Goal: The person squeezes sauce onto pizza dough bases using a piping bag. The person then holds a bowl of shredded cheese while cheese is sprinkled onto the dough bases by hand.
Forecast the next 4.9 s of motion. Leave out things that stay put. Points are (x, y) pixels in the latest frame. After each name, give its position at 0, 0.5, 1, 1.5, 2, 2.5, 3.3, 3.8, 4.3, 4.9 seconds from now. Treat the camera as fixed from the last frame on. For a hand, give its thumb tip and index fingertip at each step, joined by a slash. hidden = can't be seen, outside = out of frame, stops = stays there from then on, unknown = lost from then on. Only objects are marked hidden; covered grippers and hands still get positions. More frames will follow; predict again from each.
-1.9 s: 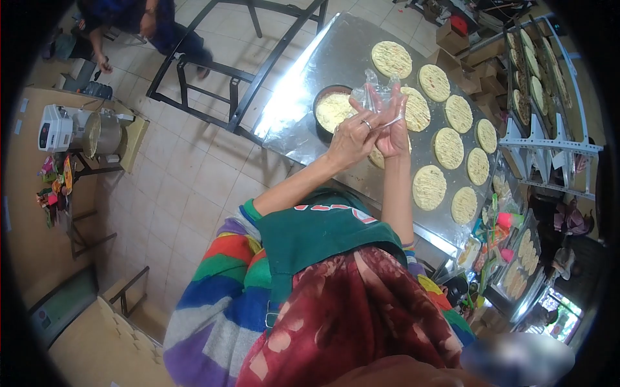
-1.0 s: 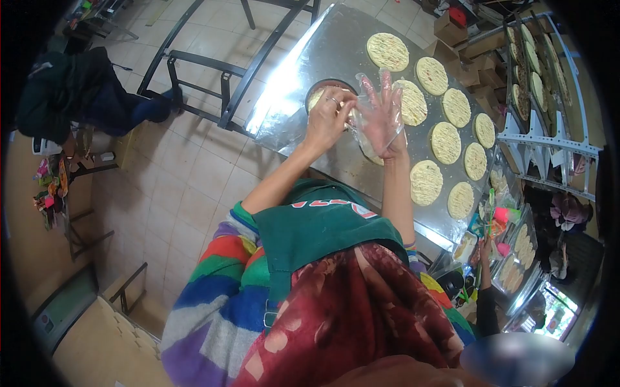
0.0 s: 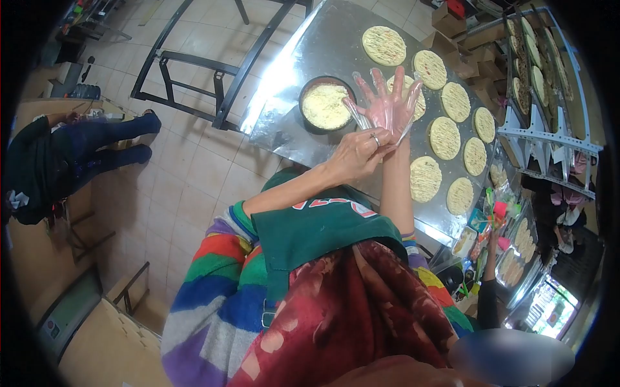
dark round bowl of shredded cheese: (326, 104) (326, 104) (329, 119) (361, 135) (394, 169) (443, 196) (430, 176) hidden hidden (431, 185)
left hand: (388, 149)/(387, 144) (320, 136)/(314, 124) (302, 112)/(308, 106) (337, 117)/(340, 115) (393, 144)/(390, 148) (451, 174)/(444, 180) (430, 159)/(426, 154) unknown
right hand: (419, 86)/(399, 65) (348, 94)/(352, 86) (363, 115)/(364, 102) (367, 148)/(369, 129) (403, 167)/(404, 155) (481, 207)/(481, 196) (474, 194)/(472, 190) (474, 199)/(471, 195) (474, 206)/(474, 200) (462, 202)/(461, 197)

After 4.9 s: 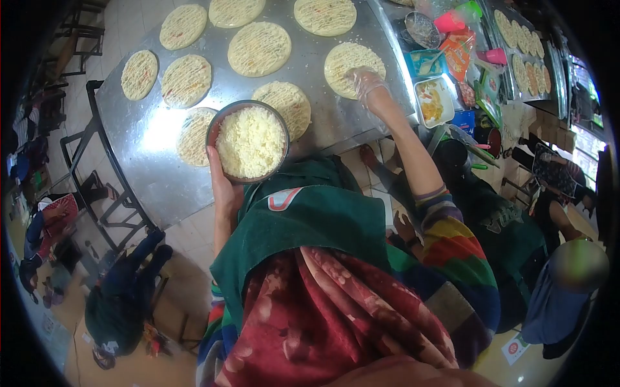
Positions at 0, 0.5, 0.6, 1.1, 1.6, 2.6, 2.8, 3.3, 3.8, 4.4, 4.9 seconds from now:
dark round bowl of shredded cheese: (248, 141) (250, 143) (252, 143) (271, 128) (307, 110) (264, 125) (265, 129) (270, 127) (302, 113) (287, 112) (263, 125)
left hand: (206, 149)/(223, 132) (210, 149)/(229, 134) (210, 149)/(228, 134) (231, 127)/(248, 115) (272, 102)/(283, 98) (226, 127)/(240, 113) (224, 133)/(239, 119) (230, 129)/(246, 116) (269, 104)/(277, 100) (250, 105)/(268, 100) (225, 128)/(239, 115)
right hand: (351, 79)/(347, 76) (341, 70)/(342, 68) (340, 70)/(343, 69) (337, 55)/(335, 52) (299, 126)/(295, 110) (354, 81)/(346, 76) (348, 77)/(341, 74) (350, 51)/(345, 44) (292, 120)/(287, 106) (352, 68)/(350, 66) (387, 64)/(379, 58)

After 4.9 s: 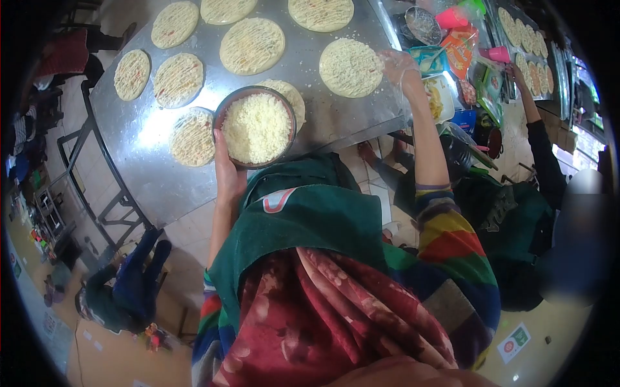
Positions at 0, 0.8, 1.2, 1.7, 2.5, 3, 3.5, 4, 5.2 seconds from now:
dark round bowl of shredded cheese: (254, 127) (260, 127) (276, 106) (292, 78) (206, 8) (206, 35) (240, 72) hidden hidden
left hand: (215, 131)/(230, 116) (218, 131)/(238, 116) (237, 102)/(251, 95) (252, 68)/(265, 67) (174, 25)/(189, 20) (170, 51)/(183, 44) (200, 87)/(215, 78) unknown
right hand: (385, 61)/(377, 54) (349, 42)/(346, 38) (263, 123)/(259, 99) (275, 84)/(274, 73) outside outside outside (303, 6)/(299, 5) (336, 8)/(330, 5)

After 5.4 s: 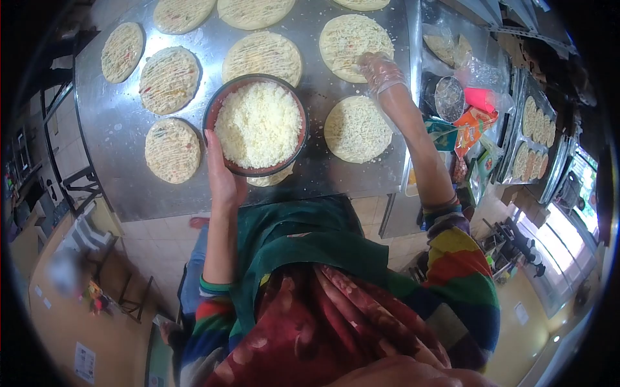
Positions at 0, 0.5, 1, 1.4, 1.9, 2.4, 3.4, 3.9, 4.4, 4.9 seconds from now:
dark round bowl of shredded cheese: (256, 125) (260, 126) (308, 105) (315, 101) (286, 114) (275, 120) (274, 123) (311, 107) (295, 104) (276, 121)
left hand: (205, 132)/(226, 113) (208, 131)/(228, 112) (265, 102)/(276, 93) (274, 95)/(286, 88) (240, 113)/(257, 98) (226, 122)/(246, 109) (225, 125)/(245, 111) (268, 103)/(280, 92) (251, 101)/(269, 90) (231, 123)/(248, 108)
right hand: (364, 68)/(363, 61) (352, 55)/(347, 46) (299, 122)/(291, 104) (314, 105)/(310, 97) (381, 47)/(378, 41) (381, 28)/(374, 23) (346, 39)/(334, 31) (301, 125)/(294, 109) (382, 61)/(378, 54) (364, 65)/(355, 56)

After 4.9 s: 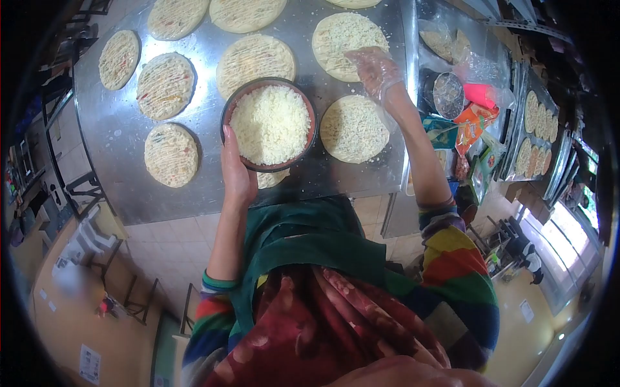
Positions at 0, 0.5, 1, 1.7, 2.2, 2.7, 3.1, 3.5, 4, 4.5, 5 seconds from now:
dark round bowl of shredded cheese: (269, 124) (266, 128) (294, 107) (296, 99) (287, 110) (280, 113) (278, 102) (296, 78) (306, 54) (297, 30) (277, 65)
left hand: (224, 127)/(242, 112) (220, 132)/(239, 117) (253, 107)/(264, 96) (253, 96)/(269, 87) (241, 108)/(260, 96) (235, 113)/(253, 101) (233, 104)/(248, 92) (252, 78)/(264, 70) (261, 50)/(280, 46) (251, 25)/(275, 22) (228, 64)/(250, 59)
right hand: (357, 64)/(348, 55) (333, 45)/(327, 35) (283, 131)/(278, 111) (376, 55)/(374, 47) (385, 46)/(379, 37) (358, 27)/(354, 20) (334, 34)/(326, 29) (293, 95)/(288, 72) (302, 61)/(299, 53) outside outside

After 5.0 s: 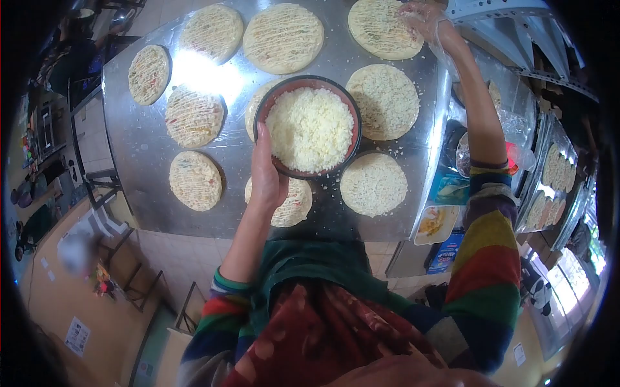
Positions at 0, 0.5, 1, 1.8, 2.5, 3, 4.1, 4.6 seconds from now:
dark round bowl of shredded cheese: (307, 127) (296, 138) (300, 140) (305, 142) (314, 138) (346, 100) (326, 104) (322, 116)
left hand: (258, 124)/(280, 112) (246, 140)/(266, 125) unknown
right hand: (407, 19)/(403, 15) outside (371, 10)/(373, 14) (395, 19)/(383, 23) (396, 29)/(392, 29) (339, 119)/(330, 93) (417, 24)/(415, 20) (402, 39)/(399, 30)

